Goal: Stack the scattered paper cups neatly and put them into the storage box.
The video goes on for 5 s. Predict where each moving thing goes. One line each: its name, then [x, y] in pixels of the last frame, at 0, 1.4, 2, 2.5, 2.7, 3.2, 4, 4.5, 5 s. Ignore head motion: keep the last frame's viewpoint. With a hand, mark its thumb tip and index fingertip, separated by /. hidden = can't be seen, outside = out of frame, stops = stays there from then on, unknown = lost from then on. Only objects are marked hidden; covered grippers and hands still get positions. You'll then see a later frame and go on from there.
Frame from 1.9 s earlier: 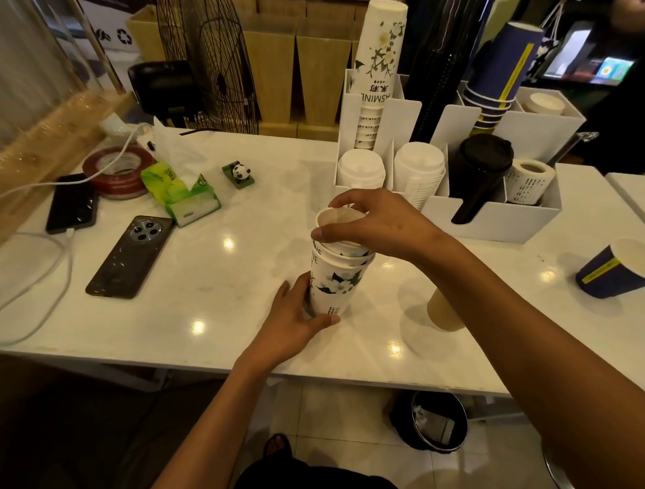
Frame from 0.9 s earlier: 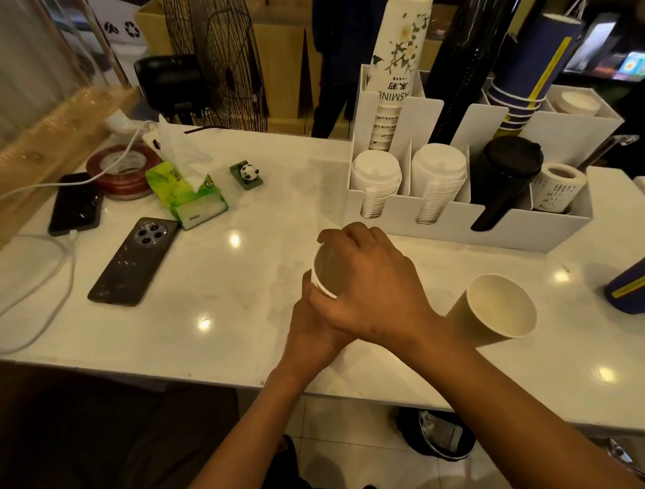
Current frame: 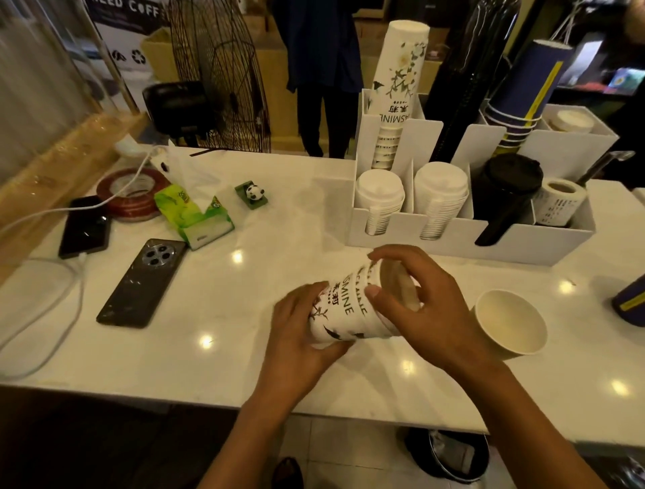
short stack of white jasmine-print paper cups: [358, 305] [283, 280] [334, 263] [426, 205] [458, 159] [448, 58] outside [416, 16] [409, 40]
left hand: [350, 343]/[325, 286] [286, 312]/[295, 283] [330, 300]/[321, 271] [396, 271]/[370, 221] [387, 240]/[344, 195] [380, 241]/[341, 210] stops
right hand: [370, 293]/[370, 263] [306, 302]/[321, 275] [339, 278]/[347, 258] [453, 171]/[443, 147] [494, 109]/[476, 88] outside outside outside outside

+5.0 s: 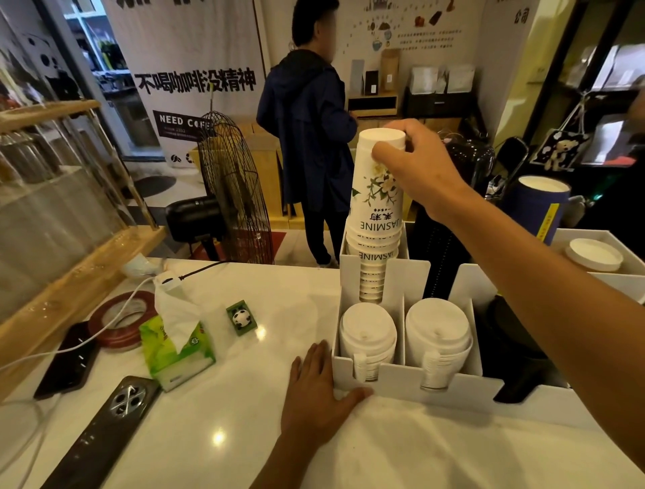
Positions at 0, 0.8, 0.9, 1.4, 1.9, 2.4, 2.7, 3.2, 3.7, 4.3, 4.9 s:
left hand: [369, 385]/[328, 337] [368, 385]/[330, 339] [367, 384]/[330, 339] [367, 392]/[331, 345] [336, 429]/[324, 385] outside outside outside outside outside outside/[568, 456]
right hand: [373, 149]/[380, 131] [355, 165]/[382, 145] [355, 168]/[382, 148] [356, 199]/[394, 165] [463, 351]/[506, 317] outside outside outside outside outside outside

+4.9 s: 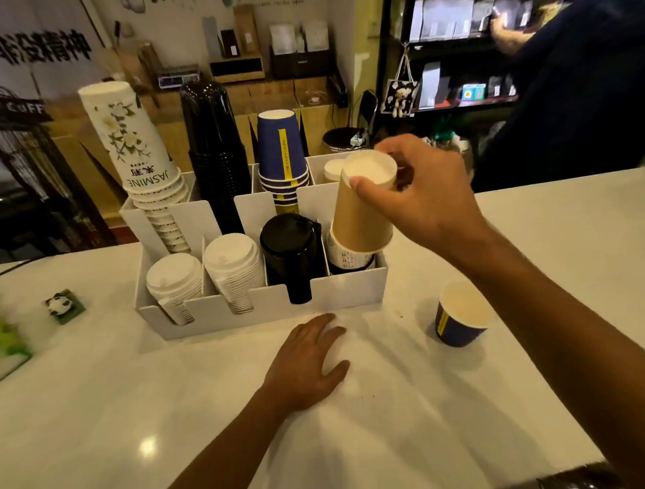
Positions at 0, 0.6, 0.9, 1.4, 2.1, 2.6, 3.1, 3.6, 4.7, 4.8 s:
brown paper cup: [364, 203] [340, 133] [334, 135] [341, 153] [340, 172] stops
blue paper cup with yellow stripe: [464, 315] [464, 315] [464, 315] [464, 315] [464, 315] [464, 315] [464, 315] [464, 315] [392, 358] [390, 358]
left hand: [350, 361]/[345, 326] [348, 359]/[344, 321] [349, 358]/[345, 319] [349, 358]/[344, 320] [348, 358]/[344, 319] [348, 358]/[344, 320] [348, 360]/[344, 325] [345, 360]/[342, 325] [332, 359]/[332, 340] [325, 364]/[334, 355]
right hand: [352, 179]/[374, 146] [327, 96]/[349, 80] [320, 98]/[340, 85] [327, 127]/[347, 111] [329, 162]/[346, 150] [328, 167]/[347, 152] [354, 150]/[368, 134] [449, 277]/[454, 266] [430, 370]/[426, 370] [425, 376]/[422, 379]

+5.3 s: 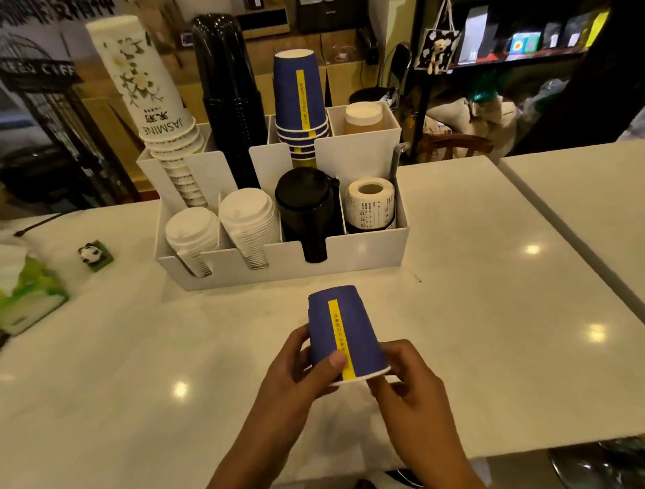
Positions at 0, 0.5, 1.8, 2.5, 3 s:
blue paper cup with yellow stripe: [345, 335] [340, 349] [324, 50] [293, 53] [294, 82]
left hand: [339, 350]/[323, 322] [351, 383]/[327, 312] [296, 306]/[290, 289] [296, 305]/[291, 285] [295, 303]/[291, 283]
right hand: [367, 370]/[364, 352] [357, 311]/[351, 289] outside [278, 8]/outside [285, 42]/[282, 45]

